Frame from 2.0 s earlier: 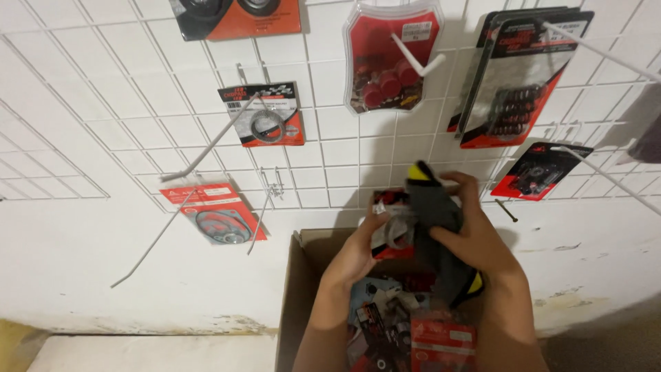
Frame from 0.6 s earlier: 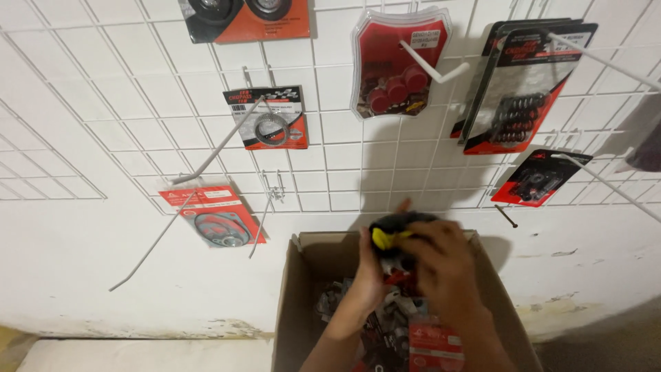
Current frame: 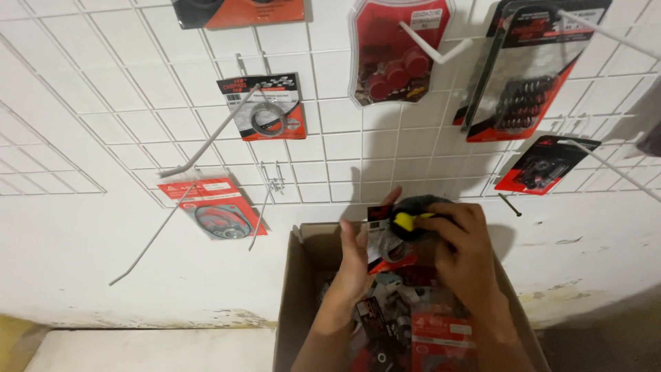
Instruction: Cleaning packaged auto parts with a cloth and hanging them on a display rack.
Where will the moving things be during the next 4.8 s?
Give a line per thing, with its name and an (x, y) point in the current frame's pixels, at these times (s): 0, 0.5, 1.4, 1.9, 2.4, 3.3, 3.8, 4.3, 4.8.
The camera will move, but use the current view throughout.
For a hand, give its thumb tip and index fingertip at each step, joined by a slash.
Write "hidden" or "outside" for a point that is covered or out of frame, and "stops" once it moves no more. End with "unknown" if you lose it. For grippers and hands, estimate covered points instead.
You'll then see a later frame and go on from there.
gray and yellow cloth: (418, 217) (402, 221) (395, 216) (398, 217) (402, 216) (410, 213) (392, 227) (402, 224) (387, 231)
packaged metal ring on black and orange card: (389, 242) (386, 259) (379, 251) (375, 252) (392, 245) (373, 235) (380, 260) (374, 245) (374, 263)
left hand: (343, 224)/(397, 203) (361, 220)/(399, 207) (361, 213)/(391, 187) (356, 212)/(394, 188) (348, 216)/(403, 208) (339, 212)/(388, 214) (347, 216)/(400, 199) (349, 218)/(396, 196) (338, 219)/(396, 200)
right hand: (435, 246)/(416, 224) (393, 281)/(389, 232) (361, 299)/(379, 218) (383, 263)/(370, 221) (415, 239)/(394, 205) (417, 239)/(398, 215) (395, 260)/(375, 237) (405, 253)/(389, 229) (392, 265)/(369, 243)

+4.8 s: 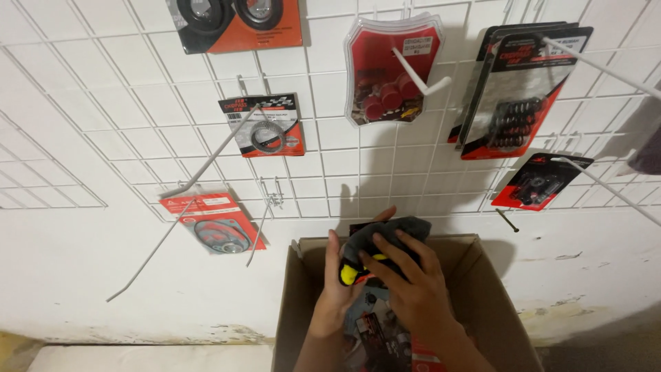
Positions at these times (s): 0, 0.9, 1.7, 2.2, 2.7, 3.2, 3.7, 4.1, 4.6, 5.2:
gray and yellow cloth: (382, 244) (389, 240) (388, 237) (389, 236) (389, 238) (399, 237) (405, 236) (404, 234) (412, 232) (405, 240)
packaged metal ring on black and orange card: (368, 275) (372, 273) (369, 268) (361, 227) (362, 227) (371, 233) (376, 246) (372, 245) (379, 250) (379, 263)
left hand: (333, 231)/(390, 214) (346, 231)/(397, 210) (355, 230)/(389, 208) (383, 267)/(390, 207) (384, 271)/(391, 212) (399, 263)/(401, 235) (376, 251)/(389, 239) (379, 248)/(396, 211) (361, 239)/(400, 209) (367, 241)/(400, 222)
right hand: (387, 278)/(364, 256) (378, 275)/(368, 254) (375, 265)/(367, 244) (376, 270)/(371, 257) (375, 274)/(368, 249) (389, 262)/(389, 242) (396, 257)/(399, 238) (394, 257)/(397, 241) (400, 256)/(404, 235) (387, 267)/(389, 246)

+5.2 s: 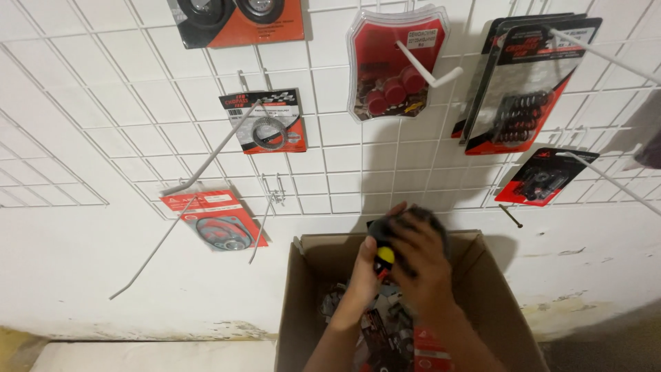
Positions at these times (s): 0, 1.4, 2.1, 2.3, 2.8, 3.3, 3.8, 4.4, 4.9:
gray and yellow cloth: (409, 236) (409, 261) (421, 277) (433, 240) (417, 228) (401, 242) (402, 245) (402, 251) (391, 241)
packaged metal ring on black and orange card: (382, 258) (376, 228) (383, 229) (389, 235) (390, 245) (390, 234) (364, 224) (385, 231) (391, 223)
left hand: (371, 236)/(403, 217) (350, 236)/(373, 201) (357, 224)/(384, 201) (362, 224)/(396, 198) (368, 223)/(406, 206) (351, 220)/(409, 210) (342, 216)/(366, 192) (380, 235)/(394, 194) (368, 229)/(407, 206)
right hand: (390, 263)/(393, 241) (417, 261)/(419, 235) (419, 256)/(409, 248) (431, 234)/(428, 226) (424, 247)/(411, 229) (402, 266)/(386, 248) (403, 266)/(387, 253) (416, 272)/(400, 246) (400, 262)/(387, 245)

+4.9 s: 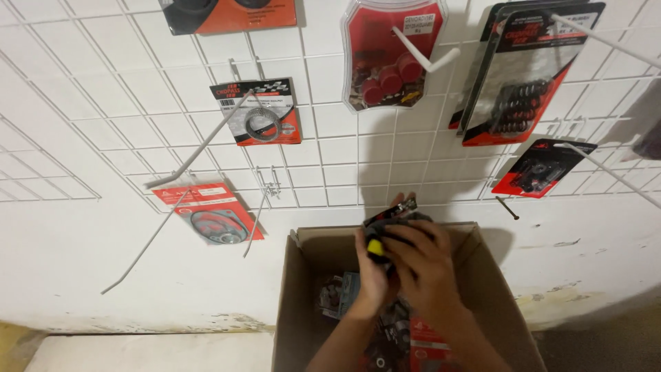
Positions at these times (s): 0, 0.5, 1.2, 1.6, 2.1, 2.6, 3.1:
gray and yellow cloth: (390, 238) (437, 246) (408, 246) (404, 235) (402, 241) (379, 255) (394, 250)
packaged metal ring on black and orange card: (390, 219) (391, 237) (396, 251) (385, 260) (380, 261) (406, 238) (379, 266)
left hand: (367, 225)/(407, 202) (367, 225)/(386, 221) (396, 245)/(390, 217) (393, 244)/(384, 211) (382, 236)/(379, 215) (377, 239)/(380, 227) (377, 239)/(385, 235)
right hand: (399, 258)/(386, 241) (459, 215)/(447, 208) (406, 257)/(405, 233) (398, 250)/(407, 231) (396, 254)/(402, 239) (379, 275)/(382, 259) (393, 266)/(398, 249)

